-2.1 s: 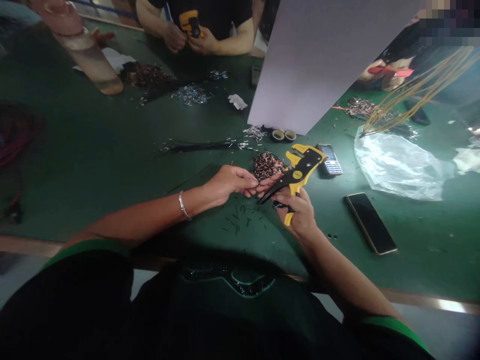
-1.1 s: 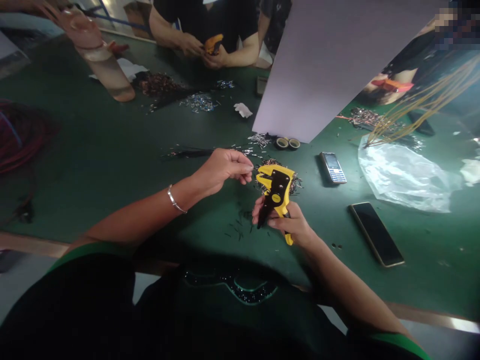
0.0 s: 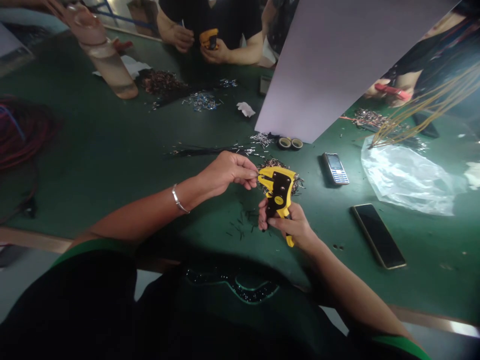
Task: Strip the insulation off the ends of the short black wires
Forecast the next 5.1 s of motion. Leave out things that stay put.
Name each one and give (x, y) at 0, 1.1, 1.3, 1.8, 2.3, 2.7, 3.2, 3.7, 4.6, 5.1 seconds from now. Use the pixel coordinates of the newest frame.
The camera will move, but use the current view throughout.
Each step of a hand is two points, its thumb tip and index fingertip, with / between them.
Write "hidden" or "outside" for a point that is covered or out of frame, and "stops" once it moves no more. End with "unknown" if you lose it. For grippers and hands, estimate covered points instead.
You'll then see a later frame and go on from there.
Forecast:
yellow and black wire stripper: (280, 195) (272, 197) (271, 197) (267, 191) (283, 187) (298, 182) (295, 186) (295, 186) (282, 192) (284, 190)
short black wire: (258, 174) (254, 176) (253, 175) (250, 173) (252, 176) (262, 188) (265, 200) (264, 195) (256, 172) (261, 181)
left hand: (259, 175)/(257, 175) (254, 177)/(254, 177) (253, 176)/(253, 175) (252, 176)/(253, 174) (255, 176)/(254, 176) (260, 187)/(263, 190) (265, 199)/(270, 205) (263, 193)/(265, 199) (253, 171)/(254, 174) (259, 181)/(258, 186)
right hand: (266, 220)/(263, 207) (260, 218)/(262, 212) (259, 217)/(262, 210) (258, 214)/(262, 209) (272, 212)/(271, 198) (281, 200)/(280, 190) (277, 206)/(280, 197) (277, 205)/(280, 197) (268, 216)/(266, 200) (269, 215)/(267, 198)

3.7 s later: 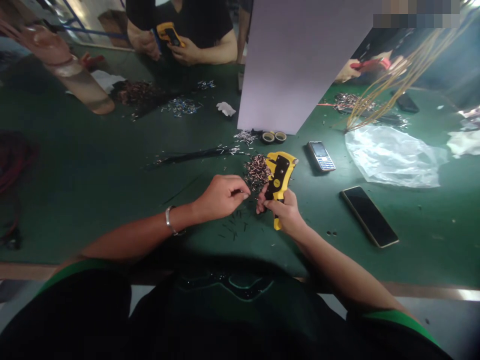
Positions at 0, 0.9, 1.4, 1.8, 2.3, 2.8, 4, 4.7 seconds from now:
yellow and black wire stripper: (278, 181) (265, 189) (268, 187) (264, 190) stops
short black wire: (249, 194) (237, 172) (244, 181) (249, 189) (250, 190) (251, 192) (246, 188) (249, 192)
left hand: (247, 192)/(250, 199) (235, 172)/(237, 175) (242, 181)/(242, 186) (250, 188)/(250, 195) (249, 190)/(252, 197) (248, 192)/(249, 198) (245, 188)/(247, 194) (247, 191)/(248, 198)
right hand: (263, 203)/(265, 195) (254, 215)/(252, 200) (256, 214)/(252, 197) (252, 215)/(250, 201) (250, 213)/(248, 205) (252, 212)/(252, 209) (253, 210)/(253, 201) (250, 207)/(251, 205)

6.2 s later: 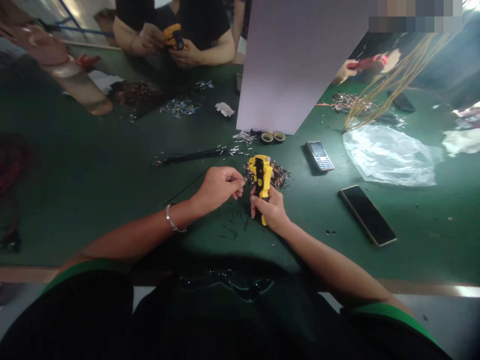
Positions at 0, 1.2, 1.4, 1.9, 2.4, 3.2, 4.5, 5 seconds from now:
yellow and black wire stripper: (262, 181) (270, 187) (271, 186) (271, 186) (271, 185) (308, 170) (295, 177) (280, 184)
short black wire: hidden hidden hidden hidden hidden hidden (210, 206) (205, 193)
right hand: (252, 197)/(256, 194) (258, 206)/(257, 194) (258, 205)/(258, 193) (257, 205)/(258, 194) (258, 205)/(258, 193) (285, 187)/(287, 176) (275, 193)/(280, 182) (263, 201)/(265, 189)

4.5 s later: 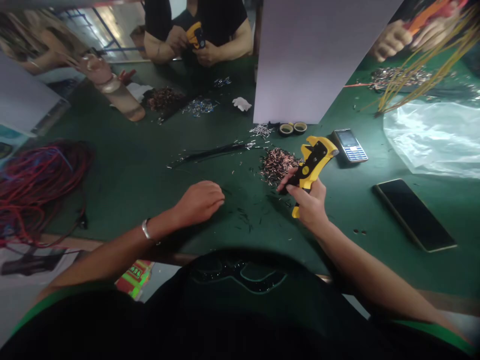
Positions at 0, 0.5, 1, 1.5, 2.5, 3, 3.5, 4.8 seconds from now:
yellow and black wire stripper: (309, 169) (292, 176) (287, 177) (293, 175) (293, 172) (289, 174) (291, 173) (275, 179)
short black wire: (223, 199) (220, 187) (239, 179) (250, 182) (240, 156) (258, 166) (255, 164) (260, 175)
left hand: (224, 202)/(226, 203) (208, 183)/(209, 187) (225, 188)/(228, 189) (235, 193)/(241, 196) (234, 159)/(239, 164) (248, 171)/(259, 169) (246, 173)/(257, 168) (253, 190)/(273, 182)
right hand: (287, 186)/(292, 175) (274, 194)/(277, 182) (271, 198)/(270, 184) (276, 198)/(274, 181) (277, 196)/(275, 180) (273, 198)/(272, 181) (275, 196)/(273, 181) (278, 197)/(278, 176)

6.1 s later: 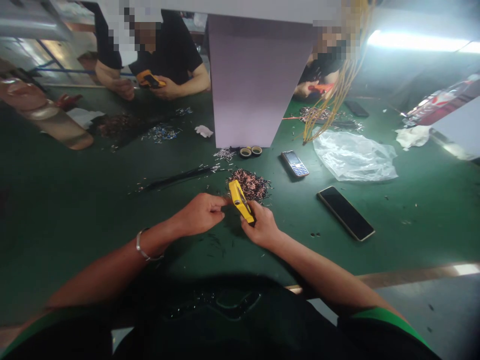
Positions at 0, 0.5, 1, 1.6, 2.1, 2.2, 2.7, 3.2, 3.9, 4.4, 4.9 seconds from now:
yellow and black wire stripper: (241, 201) (242, 199) (251, 192) (246, 205) (245, 206) (245, 206) (244, 208) (242, 212) (240, 209) (240, 207) (236, 204)
short black wire: (227, 203) (228, 201) (217, 191) (214, 191) (215, 194) (216, 194) (216, 195) (215, 194) (217, 192) (218, 193) (213, 192)
left hand: (220, 217)/(224, 221) (223, 213)/(232, 211) (211, 191)/(217, 192) (206, 191)/(213, 193) (208, 194)/(216, 195) (208, 194)/(216, 195) (208, 195)/(216, 197) (209, 194)/(217, 196) (213, 192)/(218, 196) (216, 193)/(220, 195) (212, 192)/(217, 194)
right hand: (243, 219)/(241, 209) (244, 216)/(245, 213) (248, 214)/(246, 204) (246, 231)/(236, 217) (244, 233)/(235, 219) (244, 234)/(235, 220) (242, 235)/(237, 224) (237, 236)/(237, 228) (233, 232)/(237, 224) (235, 231)/(237, 221) (236, 228)/(238, 219)

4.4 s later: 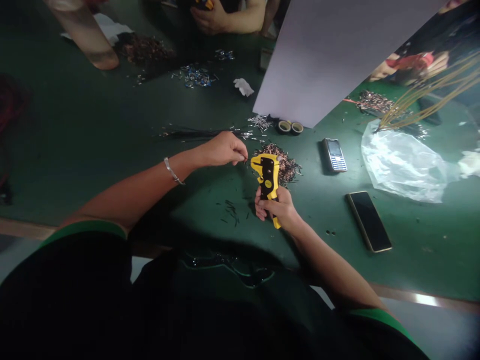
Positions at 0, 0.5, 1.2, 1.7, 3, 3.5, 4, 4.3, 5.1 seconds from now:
yellow and black wire stripper: (269, 181) (266, 177) (296, 170) (296, 171) (281, 177) (285, 176) (280, 177) (278, 178) (274, 179)
short black wire: (247, 160) (241, 158) (259, 172) (257, 171) (253, 165) (256, 170) (260, 176) stops
left hand: (245, 160)/(247, 163) (241, 157)/(244, 161) (251, 174)/(250, 179) (251, 173)/(250, 178) (246, 163)/(247, 170) (249, 169)/(250, 176) (254, 174)/(257, 182) (256, 179)/(259, 189) (258, 179)/(258, 186)
right hand: (257, 203)/(261, 195) (259, 201)/(262, 193) (279, 186)/(278, 179) (278, 192)/(281, 183) (265, 204)/(264, 186) (268, 201)/(267, 183) (265, 201)/(264, 184) (262, 199)/(262, 189) (259, 195)/(263, 193)

